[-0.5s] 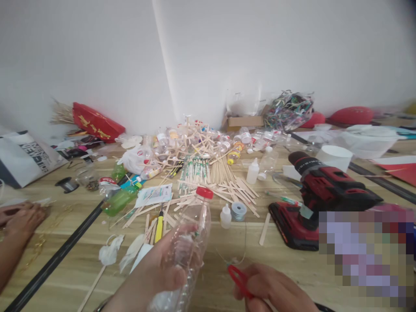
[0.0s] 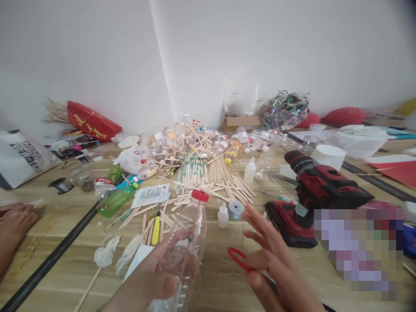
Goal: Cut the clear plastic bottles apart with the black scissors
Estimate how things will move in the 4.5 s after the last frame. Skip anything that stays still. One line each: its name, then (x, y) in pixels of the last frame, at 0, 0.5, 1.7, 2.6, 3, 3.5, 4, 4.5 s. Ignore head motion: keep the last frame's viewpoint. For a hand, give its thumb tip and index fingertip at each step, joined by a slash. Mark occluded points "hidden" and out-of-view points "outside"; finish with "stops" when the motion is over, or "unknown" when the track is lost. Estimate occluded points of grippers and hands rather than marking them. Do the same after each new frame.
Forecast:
clear bottle with red cap and stick propeller: (182, 255) (187, 257) (170, 256) (189, 241) (184, 237) (179, 241) (186, 232) (184, 224)
red plastic bottle handle ring: (240, 260) hidden (271, 263) hidden hidden hidden hidden hidden
left hand: (178, 279)/(198, 237) (183, 281)/(200, 240) (163, 257)/(185, 234) (183, 241)/(202, 222) (190, 246)/(205, 213) (187, 255)/(196, 219) (185, 262)/(190, 217) (168, 241)/(187, 210)

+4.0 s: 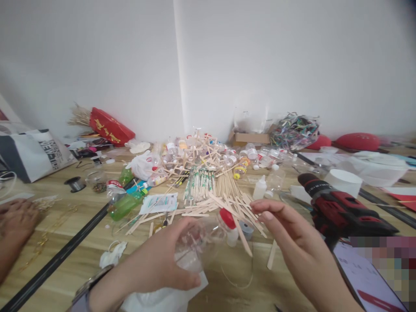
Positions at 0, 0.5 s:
clear bottle with red cap and stick propeller: (198, 245) (195, 237)
left hand: (197, 278)/(202, 231) (179, 253)/(198, 222)
right hand: (262, 212)/(253, 210) (234, 256)/(221, 232)

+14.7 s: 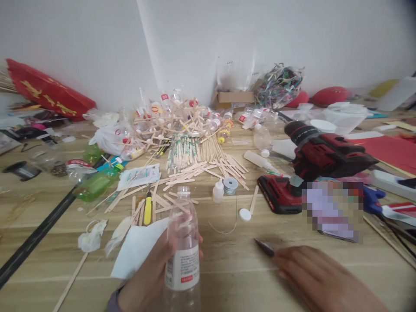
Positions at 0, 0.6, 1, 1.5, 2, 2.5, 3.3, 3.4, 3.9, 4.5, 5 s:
clear bottle with white and red label: (183, 256) (185, 263) (187, 263) (185, 256) (186, 258) (185, 254) (195, 254) (200, 254) (200, 262) stops
black scissors: (276, 258) (292, 276) (265, 277) (264, 264) (264, 251) (264, 241) (251, 255) (253, 253) (246, 254) (249, 253) (251, 247)
left hand: (174, 235)/(190, 217) (175, 233)/(195, 223) (179, 231)/(196, 221) (174, 225)/(191, 216) (175, 231)/(190, 219) (178, 231)/(188, 215) (192, 222)/(194, 209) (194, 221)/(199, 209) (196, 235)/(201, 216) (200, 243)/(197, 214) (206, 249)/(192, 213)
right hand: (291, 276)/(269, 268) (290, 267)/(286, 270) (249, 255)/(260, 262) (270, 247)/(231, 235) unknown

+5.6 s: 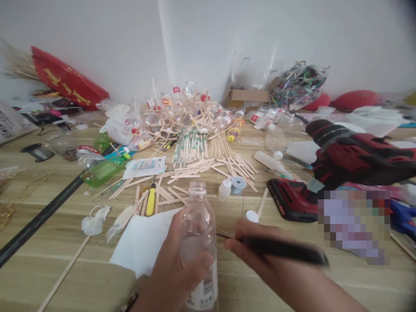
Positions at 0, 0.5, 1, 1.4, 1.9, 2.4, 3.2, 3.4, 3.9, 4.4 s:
black scissors: (266, 245) (266, 259) (254, 265) (253, 264) (254, 240) (253, 247) (262, 275) (261, 273) (258, 273) (256, 273)
left hand: (211, 248)/(196, 209) (212, 249)/(193, 210) (210, 243)/(194, 211) (210, 240)/(196, 211) (210, 242)/(194, 210) (212, 244)/(196, 211) (194, 227)/(209, 225) (196, 230)/(213, 230) (198, 232)/(213, 224) (207, 237)/(212, 220)
right hand: (227, 234)/(242, 255) (227, 237)/(239, 257) (228, 237)/(236, 257) (227, 234)/(234, 251) (222, 236)/(233, 253) (219, 239)/(230, 260) (232, 250)/(239, 257) (233, 249)/(241, 256) (234, 253)/(243, 259) (235, 251)/(241, 260)

